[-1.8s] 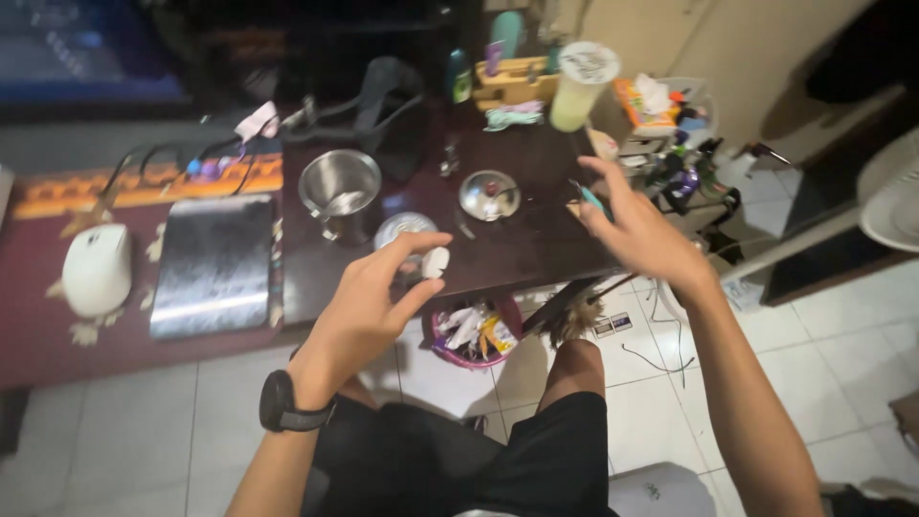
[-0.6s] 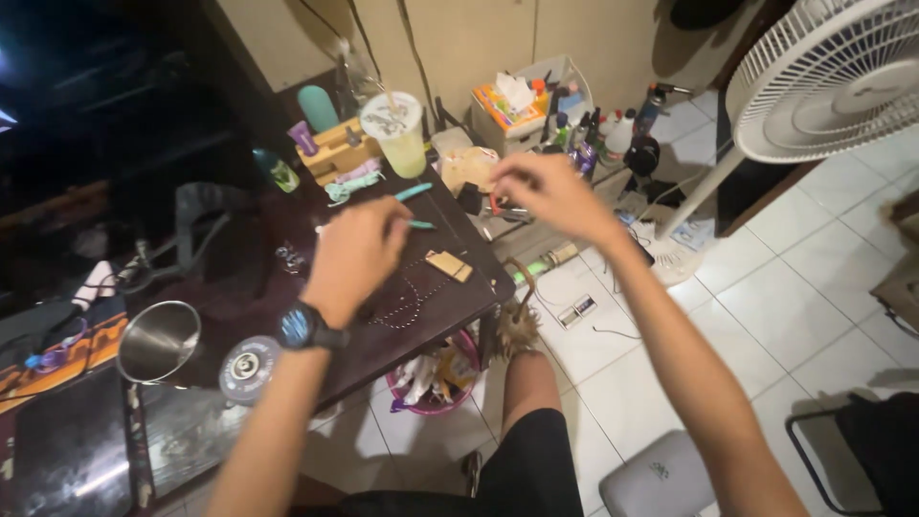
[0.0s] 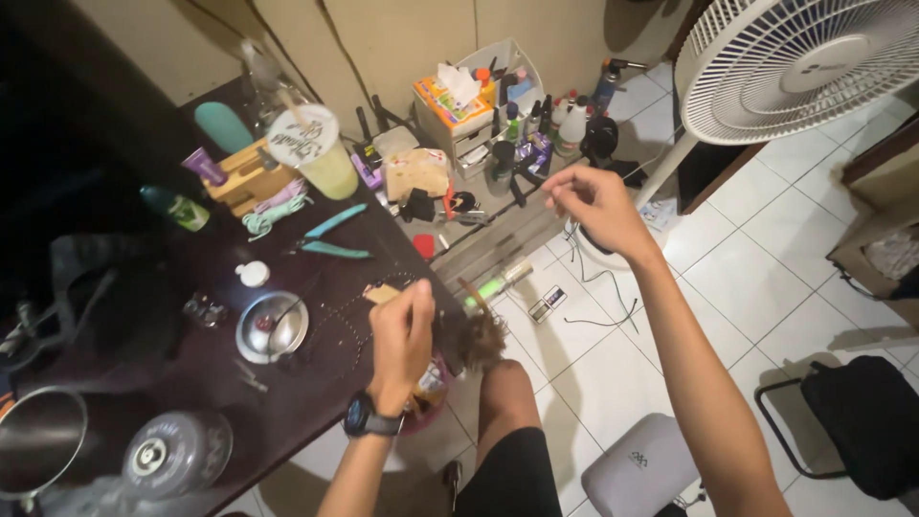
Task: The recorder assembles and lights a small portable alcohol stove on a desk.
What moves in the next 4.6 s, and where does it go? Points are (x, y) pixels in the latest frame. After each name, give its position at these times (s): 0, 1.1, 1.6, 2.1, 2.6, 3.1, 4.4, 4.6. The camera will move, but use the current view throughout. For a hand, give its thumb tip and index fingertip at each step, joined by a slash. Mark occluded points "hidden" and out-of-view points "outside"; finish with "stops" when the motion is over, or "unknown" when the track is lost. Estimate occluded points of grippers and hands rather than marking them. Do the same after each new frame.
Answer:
dark jar with black lid: (500, 165) (500, 165) (500, 165) (500, 165) (500, 145) (496, 162) hidden hidden
small white plastic drawer: (475, 155) (475, 155) (473, 147) (476, 145) (476, 129) stops
left hand: (425, 285)/(427, 312) (420, 345)/(406, 376) (439, 355)/(426, 384) (442, 354)/(433, 374) (445, 349)/(437, 365) (448, 335)/(439, 363) (454, 314)/(439, 343) (454, 312)/(438, 342)
right hand: (554, 191)/(546, 190) (458, 175)/(471, 149) (450, 149)/(468, 135) (464, 163)/(478, 152) (474, 153)/(485, 130) (492, 169)/(502, 134) (442, 201)/(419, 183) (433, 212)/(419, 186)

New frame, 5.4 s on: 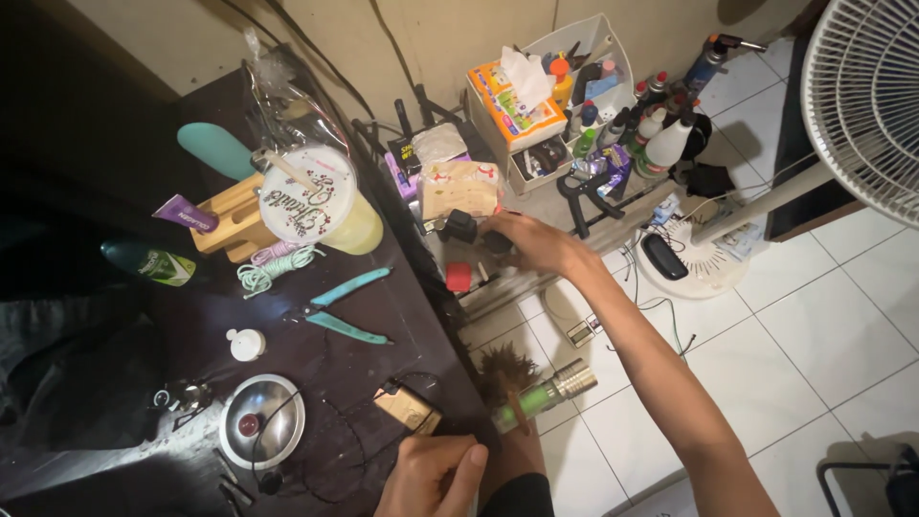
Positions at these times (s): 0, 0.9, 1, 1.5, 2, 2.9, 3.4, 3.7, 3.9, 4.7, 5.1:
small white plastic drawer: (541, 162) (554, 159) (545, 164) (544, 180) stops
right hand: (502, 266)/(482, 233) (545, 190)/(549, 173) (543, 190)/(548, 182) (557, 204)/(557, 198) (581, 168)/(592, 159) (571, 175)/(577, 170) (536, 190)/(536, 182) (542, 186)/(544, 186) (576, 175)/(579, 170) (591, 174)/(588, 193) (540, 199)/(534, 204)

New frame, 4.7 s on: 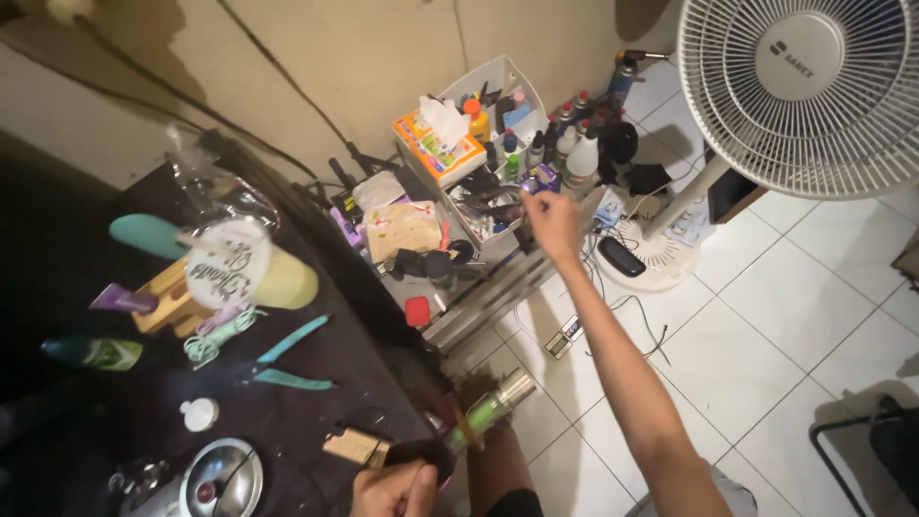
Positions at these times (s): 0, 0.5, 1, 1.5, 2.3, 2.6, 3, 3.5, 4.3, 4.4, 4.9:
thin black tool with blue tip: hidden hidden (521, 205) (537, 299) outside outside outside outside outside outside outside
right hand: (523, 191)/(525, 209) (485, 220)/(481, 226) (535, 212)/(532, 206) (576, 294)/(580, 286) outside outside outside outside outside outside outside

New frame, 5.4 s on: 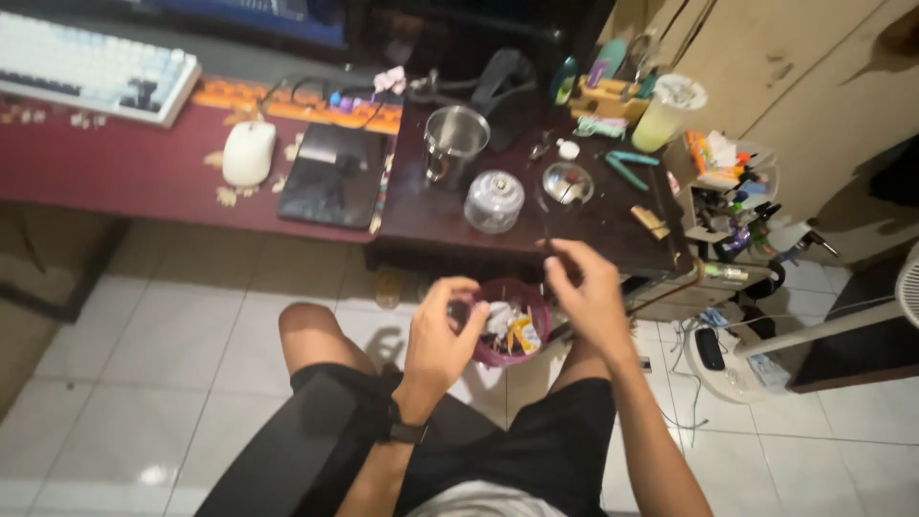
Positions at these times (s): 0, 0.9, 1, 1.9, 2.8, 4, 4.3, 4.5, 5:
gray gas canister: (494, 201) (495, 200) (494, 197) (504, 182) (527, 153) stops
folding metal stove burner: (540, 146) (540, 146) (540, 146) (555, 127) (534, 168) (555, 190) (555, 185) (547, 178) (538, 186)
thin black tool with blue tip: (546, 233) hidden hidden (535, 136) stops
left hand: (489, 310)/(479, 292) (510, 227)/(468, 181) (509, 225)/(468, 180) (503, 217)/(471, 176) (548, 186)/(538, 146) (555, 221)/(549, 189) (561, 228)/(544, 171) (553, 218)/(540, 171) (507, 161)/(525, 165)
right hand: (547, 263)/(541, 249) (523, 183)/(527, 175) (517, 178)/(520, 169) (570, 129)/(573, 114) (550, 189)/(553, 178) (575, 166)/(568, 168) (580, 162)/(574, 160) (591, 161)/(587, 163) (571, 187)/(567, 190)

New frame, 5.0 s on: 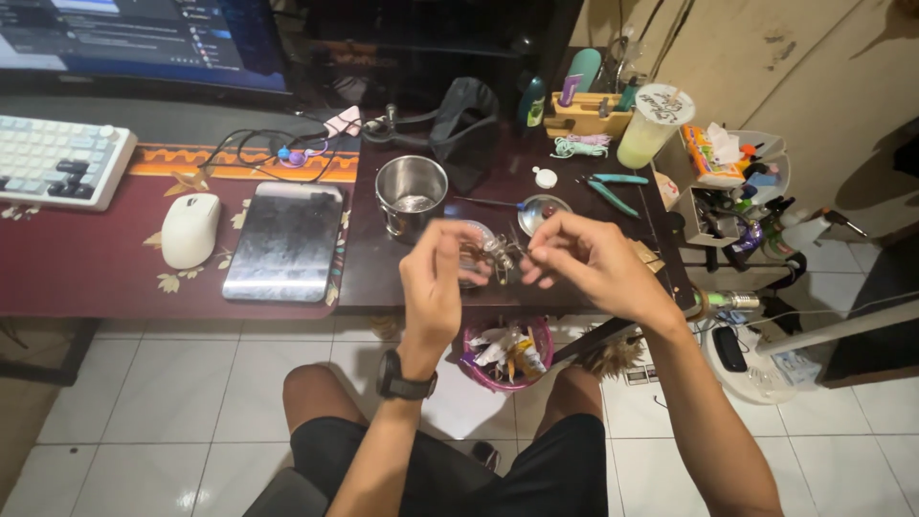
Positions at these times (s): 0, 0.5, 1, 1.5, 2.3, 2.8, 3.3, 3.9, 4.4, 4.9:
folding metal stove burner: (500, 254) (500, 237) (519, 242) (507, 254) (501, 260) (499, 280) (487, 284) (510, 275) (506, 247) (477, 226)
left hand: (455, 238)/(481, 232) (499, 254)/(472, 221) (483, 255)/(464, 216) (508, 278)/(505, 261) (494, 279)/(499, 270) (491, 295)/(500, 288) (470, 290)/(495, 296) (501, 292)/(513, 284) (503, 265)/(500, 254) (481, 246)/(473, 232)
right hand: (539, 249)/(536, 250) (532, 256)/(529, 260) (549, 256)/(544, 258) (528, 237)/(516, 183) (518, 288)/(514, 231) (504, 332)/(508, 254) (538, 283)/(525, 247) (539, 246)/(545, 239) (551, 244)/(539, 220) (556, 223)/(548, 188)

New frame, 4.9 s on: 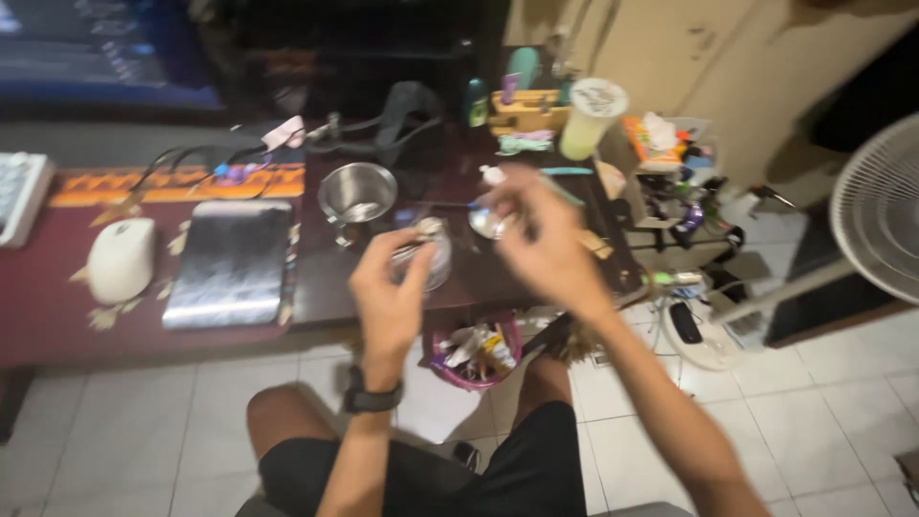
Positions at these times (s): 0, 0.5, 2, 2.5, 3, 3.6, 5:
gray gas canister: (427, 260) (414, 259) (431, 259) (435, 258) (435, 260) (433, 259) (438, 245)
folding metal stove burner: (428, 231) (441, 220) (441, 231) (442, 232) (443, 231) (442, 231) (466, 191)
left hand: (433, 250)/(424, 237) (437, 273)/(393, 235) (457, 282)/(409, 236) (462, 278)/(407, 238) (462, 281)/(406, 238) (461, 277)/(404, 238) (406, 248)/(386, 212)
right hand: (504, 222)/(492, 189) (437, 233)/(435, 219) (439, 252)/(448, 237) (463, 269)/(473, 258) (463, 252)/(470, 238) (437, 255)/(444, 231) (458, 211)/(455, 206)

